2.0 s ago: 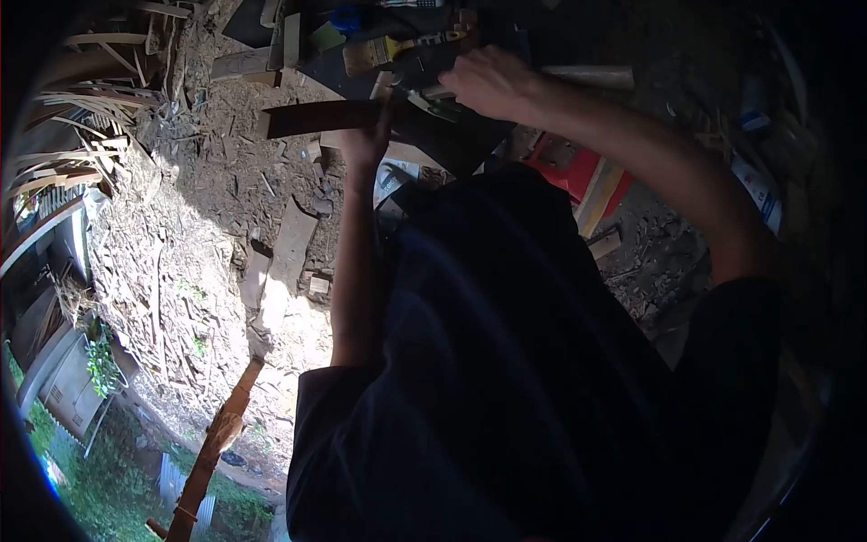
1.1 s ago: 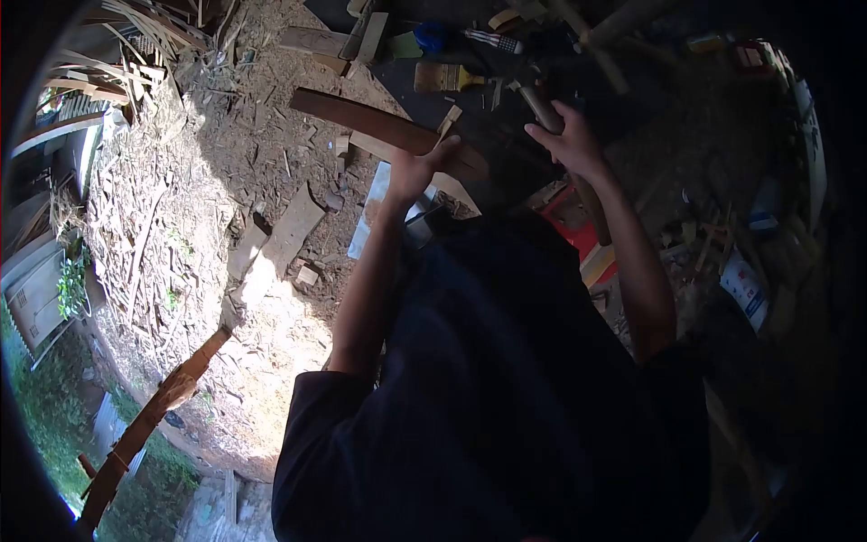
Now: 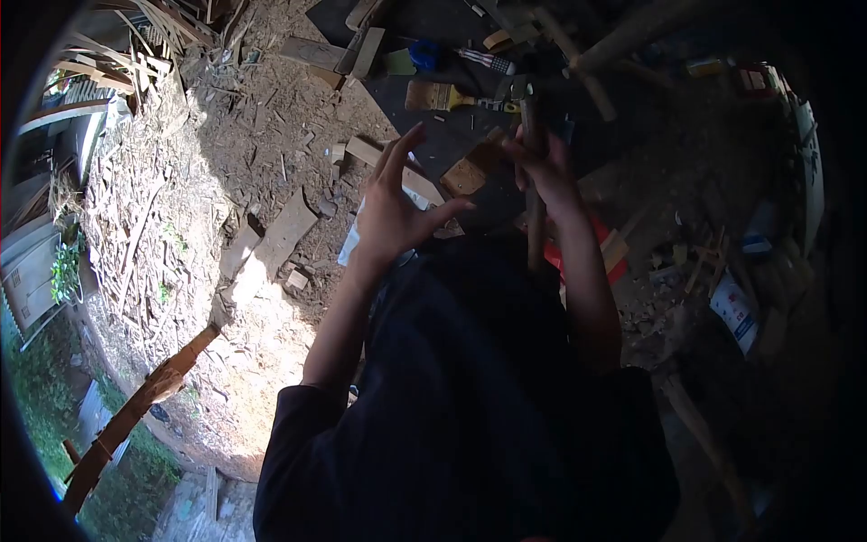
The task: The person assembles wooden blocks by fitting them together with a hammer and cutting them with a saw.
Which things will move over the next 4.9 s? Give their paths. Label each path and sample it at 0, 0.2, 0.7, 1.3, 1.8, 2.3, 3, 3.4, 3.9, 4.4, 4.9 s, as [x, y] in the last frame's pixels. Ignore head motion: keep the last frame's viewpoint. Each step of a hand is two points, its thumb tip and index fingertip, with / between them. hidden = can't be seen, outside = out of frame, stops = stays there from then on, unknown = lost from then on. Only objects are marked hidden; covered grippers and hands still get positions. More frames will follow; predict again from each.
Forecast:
long wooden block with cross wedge: [471, 168] [467, 162] [457, 222] [467, 248] [450, 240] [444, 226] [421, 165] [362, 161] [340, 165] [340, 145] [359, 146]
claw hammer with wooden handle: [534, 173] [531, 173] [565, 180] [571, 178] [560, 179] [588, 192] [533, 164] [568, 162] [588, 145] [586, 165] [586, 165]
narrow hand saw: hidden hidden hidden hidden hidden [503, 175] [503, 175] [503, 175] [503, 175] [477, 155] [476, 152]
left hand: [463, 186]/[427, 126] [483, 183]/[478, 143] [479, 218]/[482, 165] [479, 246]/[489, 197] [468, 243]/[474, 203] [483, 276]/[500, 238] [414, 160]/[443, 162] [350, 165]/[382, 166] [360, 174]/[374, 171] [429, 201]/[389, 158] [436, 205]/[405, 180]
right hand: [504, 142]/[518, 142] [500, 147]/[515, 143] [525, 180]/[541, 159] [532, 200]/[544, 169] [525, 201]/[537, 171] [547, 237]/[564, 187] [513, 198]/[516, 155] [558, 168]/[572, 157] [581, 134]/[597, 125] [511, 184]/[523, 171] [518, 207]/[512, 201]

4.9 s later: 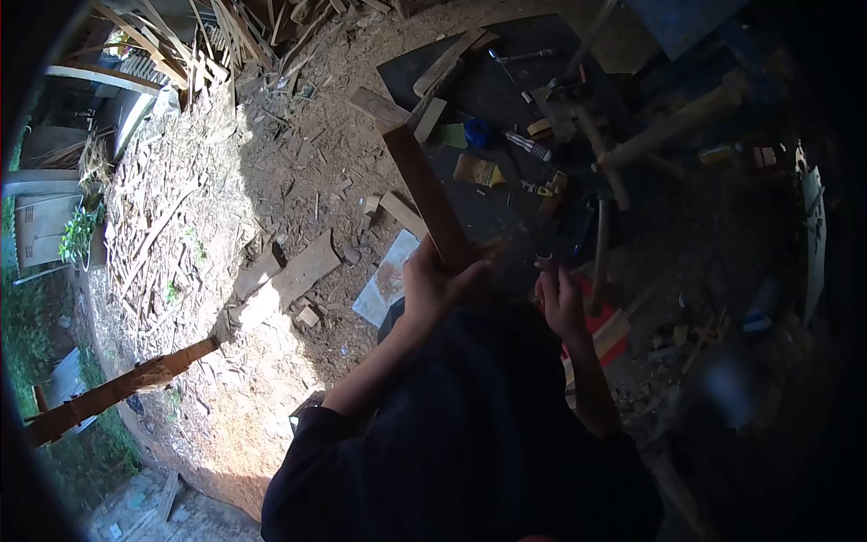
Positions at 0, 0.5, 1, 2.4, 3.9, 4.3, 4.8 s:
long wooden block with cross wedge: [432, 206] [438, 235] [434, 232] [466, 237] [459, 245] [458, 254] [470, 260]
narrow hand saw: [530, 228] [491, 250] [488, 262] [500, 271] [502, 280] [504, 286] [506, 292]
left hand: [485, 264]/[462, 240] [488, 282]/[481, 276] [481, 282]/[478, 276] [500, 294]/[493, 290] [493, 299]/[489, 301] [497, 309]/[492, 309] [498, 315]/[492, 312]
right hand: [542, 275]/[537, 270] [523, 300]/[522, 286] [522, 312]/[526, 304] [532, 318]/[539, 312] [535, 336]/[538, 333] stops

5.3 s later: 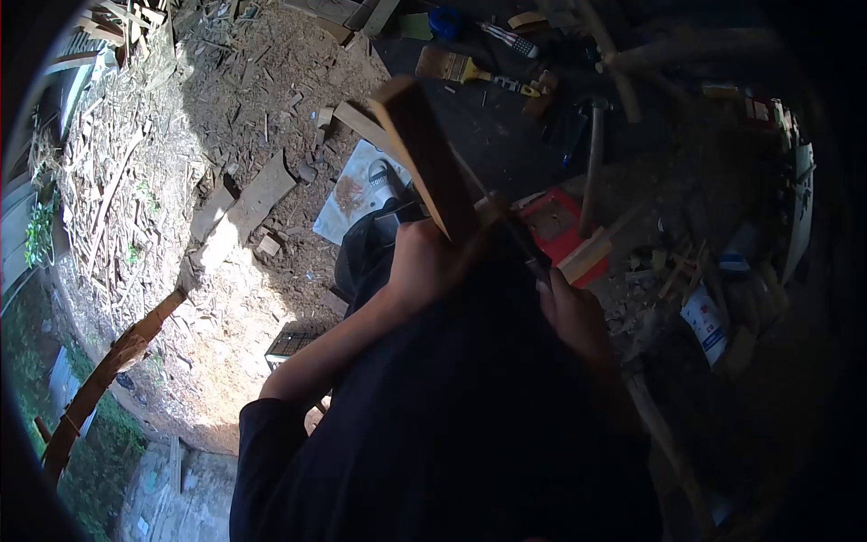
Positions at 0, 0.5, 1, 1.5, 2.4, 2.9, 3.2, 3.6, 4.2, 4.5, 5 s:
long wooden block with cross wedge: [428, 165] [416, 164] [479, 179] [411, 169] [436, 179] [416, 167] [405, 178] [406, 188] [403, 186] [401, 190] [392, 238]
narrow hand saw: [507, 224] [499, 217] [516, 237] [486, 213] [502, 224] [494, 220] [476, 209] [488, 220] [481, 221] [487, 231] [480, 223]
left hand: [481, 243]/[471, 243] [481, 238]/[472, 234] [491, 241]/[481, 238] [466, 238]/[460, 237] [482, 244]/[473, 239] [476, 244]/[467, 239] [478, 255]/[467, 249] [470, 248]/[463, 244] [470, 257]/[464, 250] [472, 253]/[465, 249] [468, 267]/[462, 227]
right hand: [538, 286]/[545, 280] [533, 275]/[540, 270] [530, 274]/[532, 259] [523, 273]/[535, 268] [524, 257]/[531, 257] [519, 258]/[524, 243] [515, 268]/[525, 263] [529, 287]/[538, 284] [515, 274]/[524, 269] [526, 292]/[535, 287] [516, 281]/[518, 269]

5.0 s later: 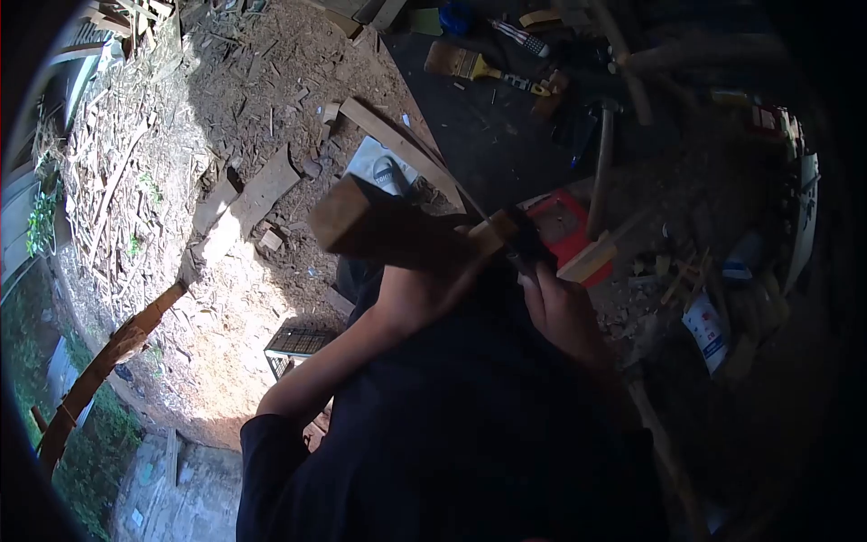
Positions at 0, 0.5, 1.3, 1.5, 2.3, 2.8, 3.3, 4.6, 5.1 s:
long wooden block with cross wedge: [396, 233] [373, 281] [329, 281] [383, 183] [449, 250] [455, 247] [474, 154] [466, 172] [475, 190]
narrow hand saw: [488, 220] [554, 145] [544, 93] [483, 94] [559, 69] [547, 78] [510, 99] [494, 147] [516, 205]
left hand: [475, 265]/[469, 224] [461, 252]/[443, 201] [464, 281]/[458, 217] [464, 263]/[466, 207] [492, 260]/[479, 192] [492, 266]/[481, 208] [489, 158]/[477, 119] [475, 173]/[471, 132] [486, 190]/[487, 154]
right hand: [524, 281]/[526, 269] [544, 258]/[539, 249] [501, 247]/[507, 203] [500, 232]/[498, 208] [528, 186]/[521, 211] [530, 204]/[522, 241] [532, 180]/[526, 179] [521, 230]/[522, 221] [528, 243]/[531, 233]

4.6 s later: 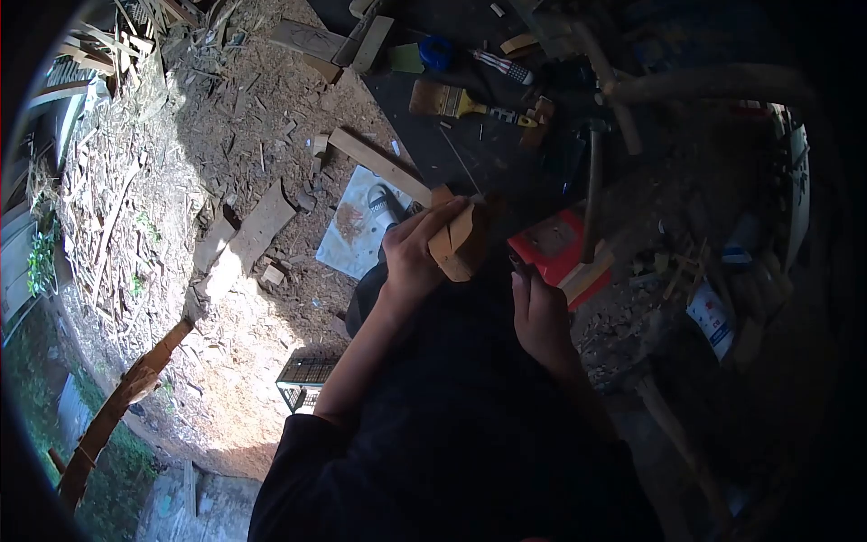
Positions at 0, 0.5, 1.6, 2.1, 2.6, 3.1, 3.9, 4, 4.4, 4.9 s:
long wooden block with cross wedge: [459, 237] [469, 253] [467, 256] [466, 254] [467, 252] [468, 255] [469, 259] [471, 256] [464, 251] [459, 251]
narrow hand saw: [485, 201] [510, 255] [497, 224] [500, 225] [506, 234] [507, 233] [498, 223] [501, 232] [492, 215] [502, 231]
left hand: [469, 235]/[462, 199] [480, 250]/[479, 218] [475, 251]/[473, 218] [471, 247]/[468, 215] [478, 252]/[478, 218] [478, 253]/[472, 218] [475, 251]/[474, 222] [474, 245]/[473, 216] [468, 242]/[462, 209] [468, 244]/[460, 211]
right hand: [516, 282]/[516, 271] [524, 291]/[526, 280] [517, 294]/[519, 282] [518, 292]/[520, 285] [528, 298]/[530, 282] [526, 298]/[529, 286] [523, 293]/[524, 288] [518, 280]/[519, 274] [513, 282]/[514, 277] [527, 287]/[528, 274]

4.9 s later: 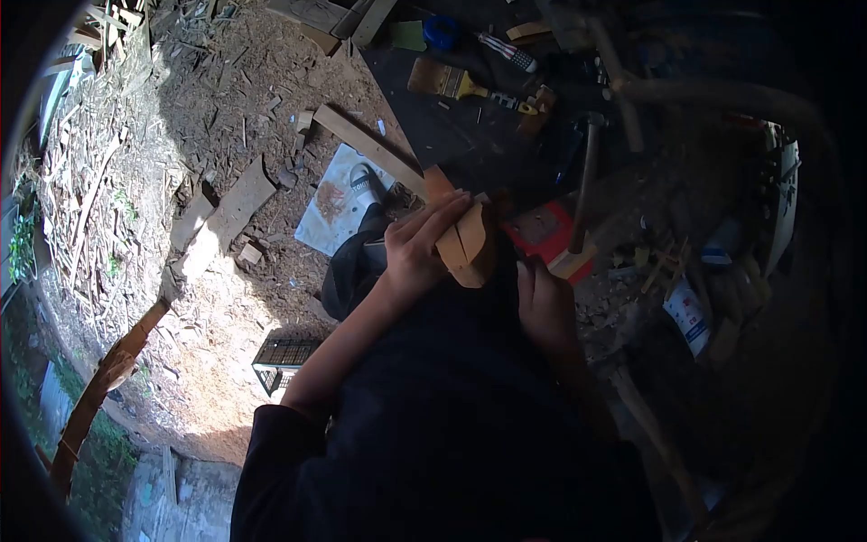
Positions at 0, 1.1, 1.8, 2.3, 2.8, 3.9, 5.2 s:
left hand: [470, 229]/[466, 195] [462, 226]/[450, 186] stops
right hand: [525, 275]/[525, 262] [516, 265]/[517, 254] [511, 251]/[510, 242] [510, 260]/[512, 253] [507, 257]/[508, 245] [521, 276]/[523, 271] [522, 273]/[521, 266]

